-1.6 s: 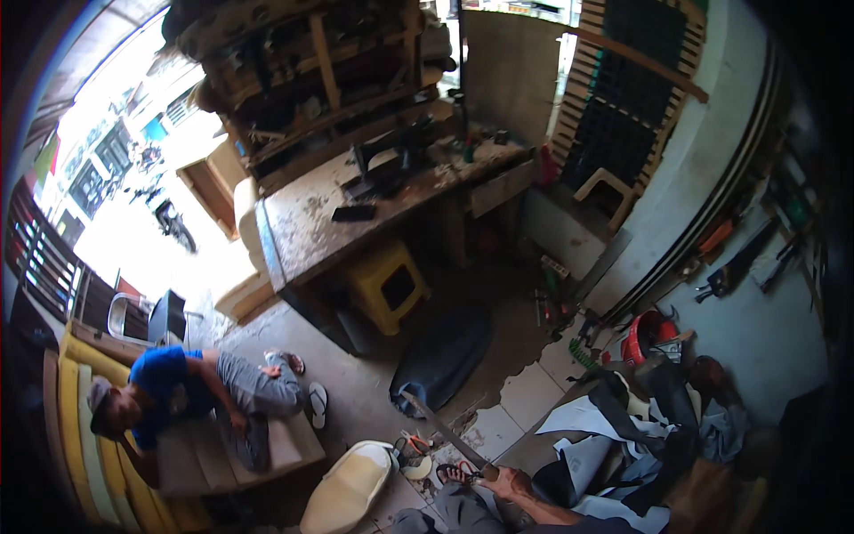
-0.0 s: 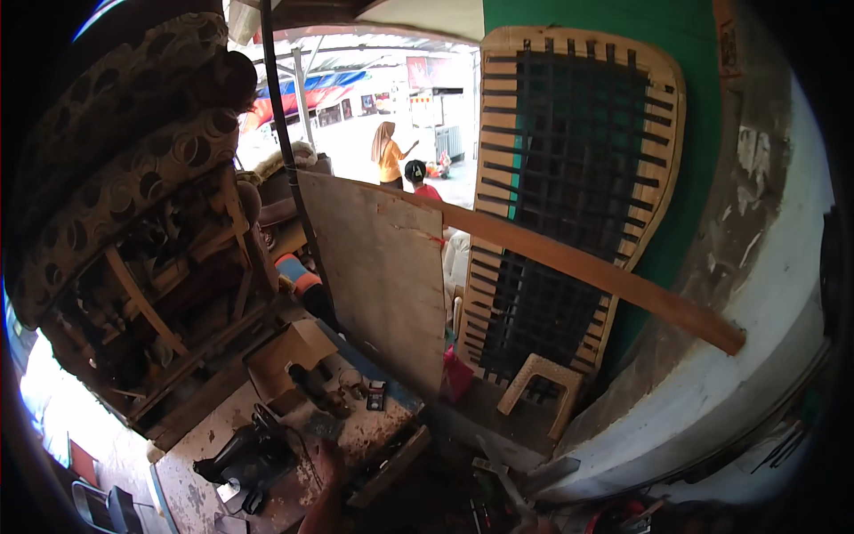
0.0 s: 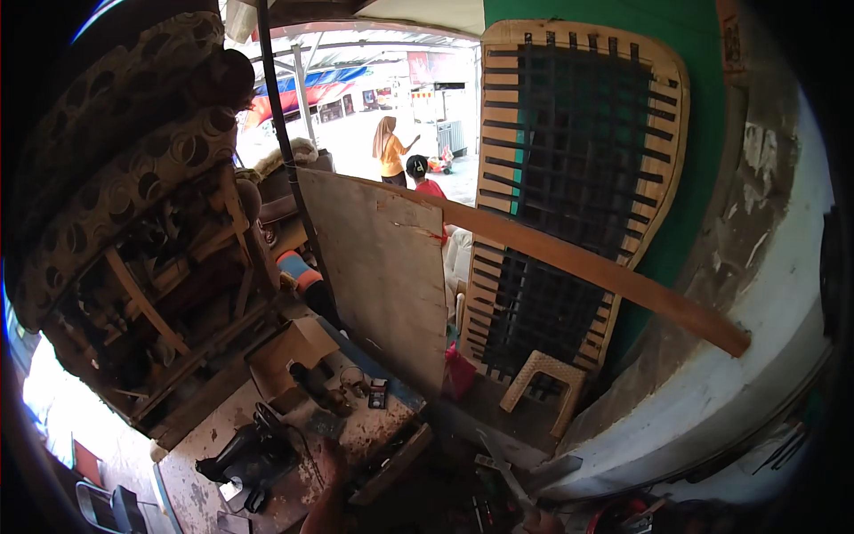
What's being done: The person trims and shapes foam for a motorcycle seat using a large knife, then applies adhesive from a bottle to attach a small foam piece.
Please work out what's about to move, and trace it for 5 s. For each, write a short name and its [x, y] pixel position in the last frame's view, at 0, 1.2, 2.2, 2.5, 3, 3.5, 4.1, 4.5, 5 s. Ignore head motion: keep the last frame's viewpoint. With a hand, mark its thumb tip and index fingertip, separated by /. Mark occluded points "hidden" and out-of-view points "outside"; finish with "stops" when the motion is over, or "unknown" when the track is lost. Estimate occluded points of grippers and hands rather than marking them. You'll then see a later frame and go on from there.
large knife with wooden handle: [508, 478] [506, 457] [474, 426] [472, 436] [521, 441] [526, 353] [483, 329] [477, 346] [421, 516]
small green object: hidden [479, 489] [463, 474] [459, 482] [495, 443] [498, 350] [462, 312] hidden hidden
left hand: [338, 449]/[333, 444] [460, 494]/[459, 484] [467, 479]/[449, 473] [467, 482]/[445, 484] [439, 442]/[428, 455] [381, 512]/[376, 524] outside outside outside
right hand: [518, 526]/[535, 505] [482, 497]/[488, 483] [461, 481]/[472, 475] [458, 489]/[467, 483] [493, 452]/[494, 454] [506, 357]/[501, 361] [474, 316]/[467, 322] [474, 329]/[464, 336] [462, 527]/[468, 533]

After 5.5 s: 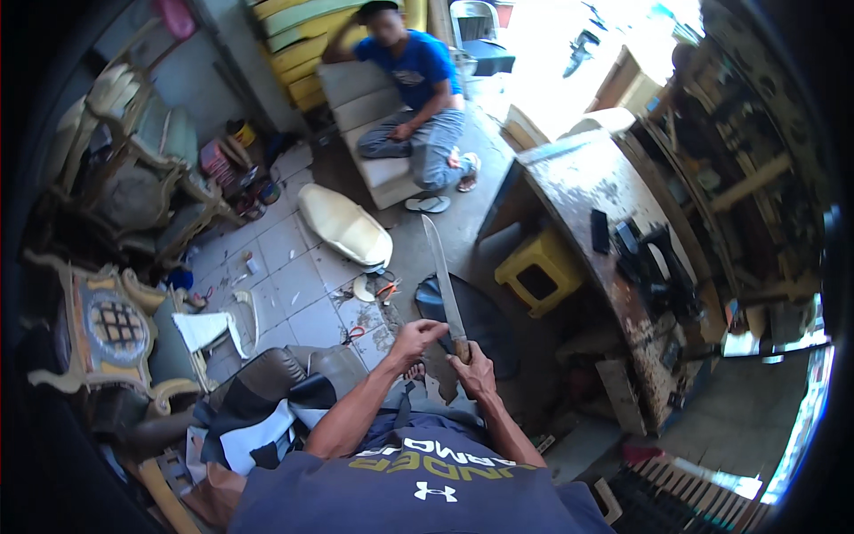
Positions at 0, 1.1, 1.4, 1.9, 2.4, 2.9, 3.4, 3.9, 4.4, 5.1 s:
large knife with wooden handle: [450, 302] [230, 190] [186, 184] [220, 177] [288, 215] [316, 256] [358, 279] [343, 261] stops
cream foam motorcycle seat: [346, 227] [346, 227] [346, 227] [346, 227] [346, 227] [346, 227] [346, 227] [345, 226] [344, 232] [329, 237]
left hand: [446, 326]/[443, 328] [290, 236]/[292, 243] [233, 228]/[235, 233] [247, 221]/[250, 231] [273, 206]/[274, 215] [286, 266]/[285, 264] [320, 241]/[327, 231] [341, 255]/[350, 236] [332, 259]/[342, 242] [329, 239]/[334, 227]
right hand: [449, 358]/[462, 350] [318, 264]/[331, 255] [257, 261]/[269, 260] [253, 259]/[265, 260] [304, 259]/[310, 252] [351, 294]/[362, 297] [376, 314]/[389, 319] [410, 242]/[409, 251] [392, 254]/[397, 263] [340, 258]/[353, 251]

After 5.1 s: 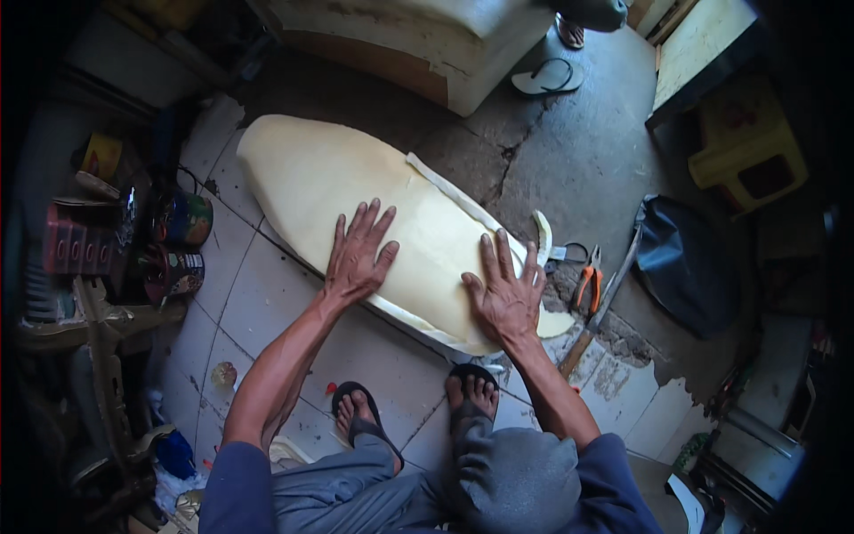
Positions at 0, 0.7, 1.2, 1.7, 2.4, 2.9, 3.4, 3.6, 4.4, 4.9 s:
large knife with wooden handle: [604, 300] [604, 300] [607, 305] [570, 293] [557, 370] [506, 399] [508, 402] [527, 377] [512, 374] [495, 388]
cream foam motorcycle seat: [387, 234] [396, 218] [400, 200] [400, 204] [381, 192] [390, 240] stops
left hand: [397, 240]/[390, 202] [406, 273]/[403, 223] [407, 276]/[403, 224] [446, 255]/[446, 208] [476, 239]/[507, 230] [459, 315]/[476, 285] [464, 273]/[473, 232] [468, 276]/[476, 234] [463, 282]/[475, 242] [465, 275]/[477, 235]
right hand: [466, 276]/[486, 239] [500, 235]/[518, 205] [557, 355]/[586, 351] [521, 344]/[514, 341] [531, 394]/[539, 371] [475, 408]/[498, 387] [463, 420]/[491, 401] [481, 399]/[509, 378] [472, 404]/[500, 383] [452, 429]/[484, 408]

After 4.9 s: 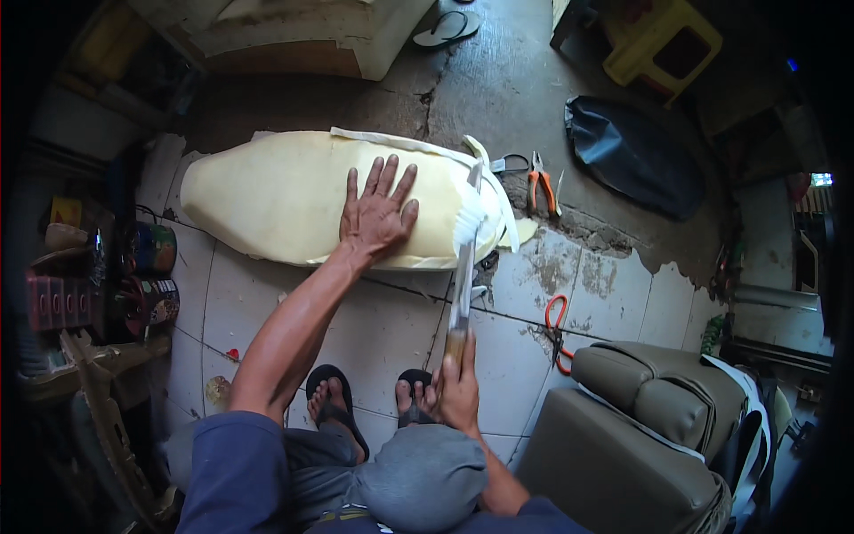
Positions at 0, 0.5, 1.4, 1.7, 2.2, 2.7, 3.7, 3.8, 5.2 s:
large knife with wooden handle: [464, 274] [458, 229] [436, 250] [430, 242] [417, 250] [401, 228] [364, 183] [354, 186] [583, 309]
oval foam slice: hidden hidden hidden hidden hidden [388, 180] [388, 180] [388, 180] [593, 162]
left hand: [411, 204]/[411, 165] [411, 202]/[409, 163] [366, 190]/[348, 160] [365, 184]/[347, 152] [362, 181]/[344, 150] [359, 180]/[343, 152] [293, 172]/[297, 154] [292, 171]/[297, 155] [540, 149]/[526, 123]
right hand: [448, 359]/[474, 328] [446, 307]/[467, 278] [432, 320]/[452, 292] [424, 313]/[444, 285] [414, 319]/[434, 288] [400, 302]/[422, 272] [361, 265]/[382, 238] [359, 259]/[378, 231] [523, 366]/[555, 352]

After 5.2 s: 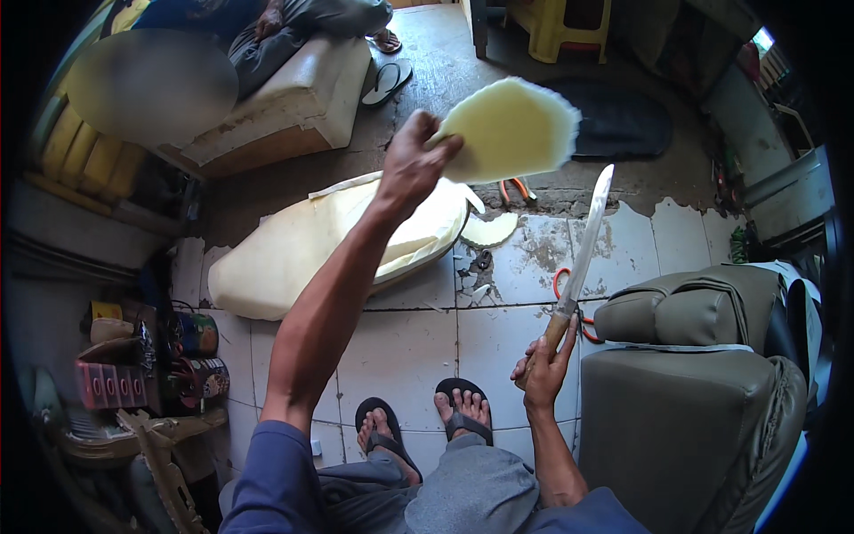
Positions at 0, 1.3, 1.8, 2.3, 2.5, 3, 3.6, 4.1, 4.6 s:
large knife with wooden handle: [580, 267] [467, 249] [459, 239] [464, 274] [449, 234] [444, 258] [425, 261] [426, 300] [405, 273]
oval foam slice: [508, 131] [498, 235] stops
left hand: [461, 142]/[447, 128] [392, 214]/[380, 188] [392, 214]/[381, 187] [395, 215]/[385, 189] [394, 219]/[383, 192] [394, 215]/[384, 187] [363, 214]/[358, 192] [362, 221]/[356, 201] [327, 235]/[316, 217]
right hand: [542, 340]/[572, 319] [473, 322]/[488, 293] [467, 317]/[482, 289] [468, 331]/[483, 301] [461, 318]/[475, 291] [450, 323]/[465, 293] [444, 330]/[454, 300] [430, 342]/[442, 311] [428, 345]/[438, 315]

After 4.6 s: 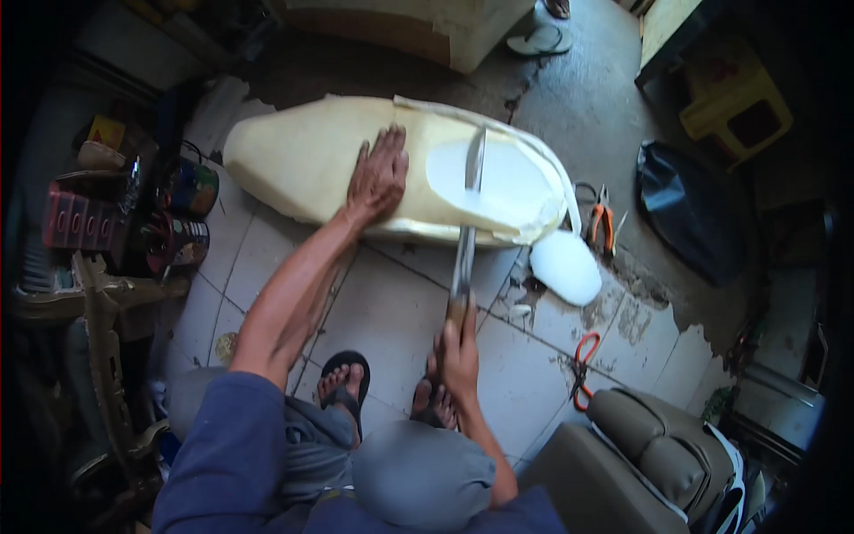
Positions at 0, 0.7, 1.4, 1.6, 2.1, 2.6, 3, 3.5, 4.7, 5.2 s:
large knife with wooden handle: [466, 247] [451, 261] [438, 221] [442, 228] [430, 224] [426, 192] [556, 284] [605, 328] [597, 319] [603, 315]
curved yellow and white foam offcut: hidden hidden [464, 201] [464, 201] [464, 201] [464, 201] [464, 201] [479, 210] [485, 202] [494, 366]
left hand: [405, 156]/[401, 128] [407, 151]/[405, 124] [383, 139]/[393, 117] [384, 140]/[392, 118] [374, 138]/[382, 117] [351, 128]/[362, 111] [394, 141]/[392, 117] [450, 203]/[468, 170] [440, 179]/[443, 178] [431, 228]/[447, 208]
right hand: [449, 336]/[472, 308] [435, 337]/[458, 306] [421, 305]/[447, 276] [425, 301]/[447, 272] [417, 280]/[441, 253] [411, 265]/[435, 238] [535, 314]/[555, 297] [553, 380]/[581, 366] [538, 385]/[572, 363] [544, 377]/[577, 357]

